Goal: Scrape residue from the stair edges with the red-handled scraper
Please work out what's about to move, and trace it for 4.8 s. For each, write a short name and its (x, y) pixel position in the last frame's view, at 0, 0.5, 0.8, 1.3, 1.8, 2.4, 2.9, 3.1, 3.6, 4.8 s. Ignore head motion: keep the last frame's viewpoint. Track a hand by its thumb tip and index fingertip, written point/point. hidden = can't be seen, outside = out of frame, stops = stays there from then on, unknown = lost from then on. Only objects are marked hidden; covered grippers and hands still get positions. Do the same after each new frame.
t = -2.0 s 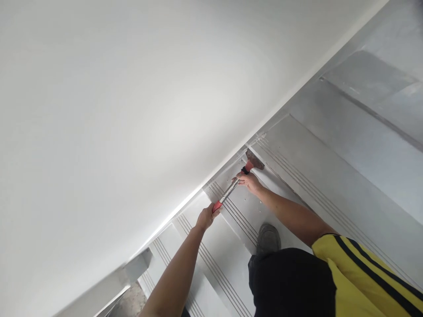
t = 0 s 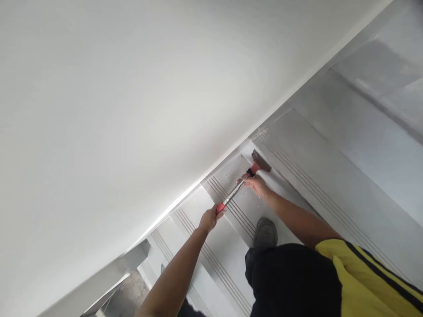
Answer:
red-handled scraper: (237, 188) (240, 196) (244, 201) (255, 213) (262, 215) (268, 225) (259, 232) (254, 239) (267, 233) (261, 219)
left hand: (224, 212)/(220, 211) (227, 218)/(222, 219) (230, 224)/(225, 224) (241, 237)/(236, 236) (246, 244)/(240, 242) (249, 254)/(246, 250) (245, 260)/(237, 268) (239, 257)/(233, 274) (258, 261)/(255, 267) (261, 245)/(254, 245)
right hand: (243, 180)/(242, 180) (246, 186)/(246, 186) (253, 195)/(251, 194) (262, 199)/(261, 202) (267, 208)/(268, 208) (275, 216)/(274, 217) (275, 226)/(269, 221) (270, 220)/(267, 219) (278, 213)/(280, 221) (268, 201)/(271, 208)

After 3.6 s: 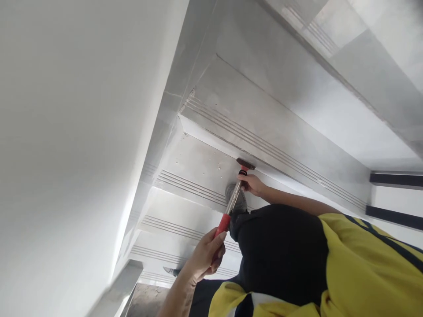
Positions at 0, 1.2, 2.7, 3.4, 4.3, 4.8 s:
red-handled scraper: (232, 201) (224, 191) (211, 193) (202, 182) (192, 184) (179, 181)
left hand: (226, 233)/(228, 235) (223, 221)/(220, 220) (198, 242)/(195, 243) (183, 222)/(177, 209) (171, 226)/(164, 218) (149, 224)/(143, 218)
right hand: (239, 177)/(242, 183) (229, 169)/(232, 175) (220, 164)/(226, 171) (212, 159)/(216, 162) (207, 158)/(211, 162) (198, 151)/(203, 156)

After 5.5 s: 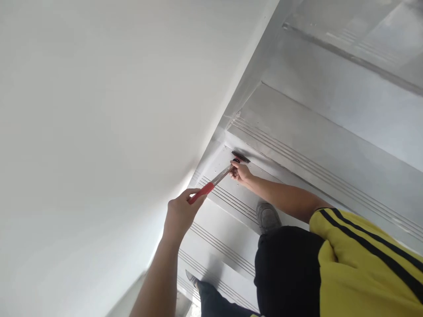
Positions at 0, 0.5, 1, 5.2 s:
red-handled scraper: (219, 178) (216, 203) (222, 184) (217, 184)
left hand: (208, 195)/(204, 195) (203, 246)/(213, 250) (222, 220)/(213, 206) (210, 220)/(205, 200)
right hand: (230, 161)/(233, 166) (224, 179)/(223, 180) (225, 166)/(227, 168) (221, 165)/(226, 169)

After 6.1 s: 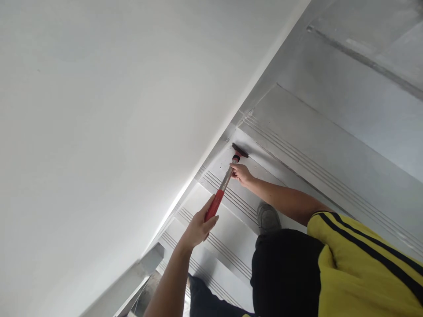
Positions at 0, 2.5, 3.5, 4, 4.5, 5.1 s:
red-handled scraper: (225, 182) (233, 186) (239, 178) (234, 193) (240, 193) (237, 184)
left hand: (218, 218)/(212, 198) (244, 222)/(233, 213) (251, 213)/(244, 211) (246, 226)/(241, 223) (255, 221)/(249, 218) (254, 218)/(244, 216)
right hand: (228, 164)/(234, 169) (226, 171)/(227, 172) (231, 165)/(229, 161) (224, 165)/(225, 169) (228, 166)/(227, 165) (229, 162)/(229, 160)

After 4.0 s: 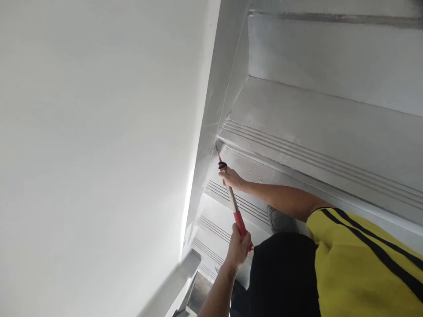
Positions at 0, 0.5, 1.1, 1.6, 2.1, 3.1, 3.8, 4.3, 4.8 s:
red-handled scraper: (233, 198) (239, 197) (235, 188) (233, 199) (229, 206) (222, 210) (225, 198) (228, 196) (229, 182)
left hand: (250, 230)/(245, 227) (259, 223)/(253, 221) (257, 220)/(248, 219) unknown
right hand: (218, 173)/(221, 175) (223, 172)/(222, 171) (223, 168)/(224, 165) (220, 175)/(223, 172) (215, 179)/(219, 180) (207, 175)/(215, 175) (210, 172)/(216, 172) (215, 170)/(220, 169) (218, 168)/(223, 166)

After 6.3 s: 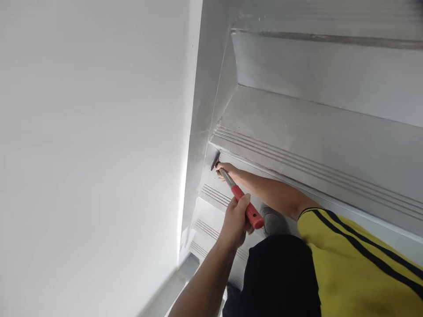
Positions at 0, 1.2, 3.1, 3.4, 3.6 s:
red-handled scraper: (231, 181) (225, 192) (227, 191) (224, 191) (222, 199)
left hand: (248, 194)/(246, 205) (239, 218)/(236, 223) (240, 229)/(240, 236) (237, 235)/(238, 242) unknown

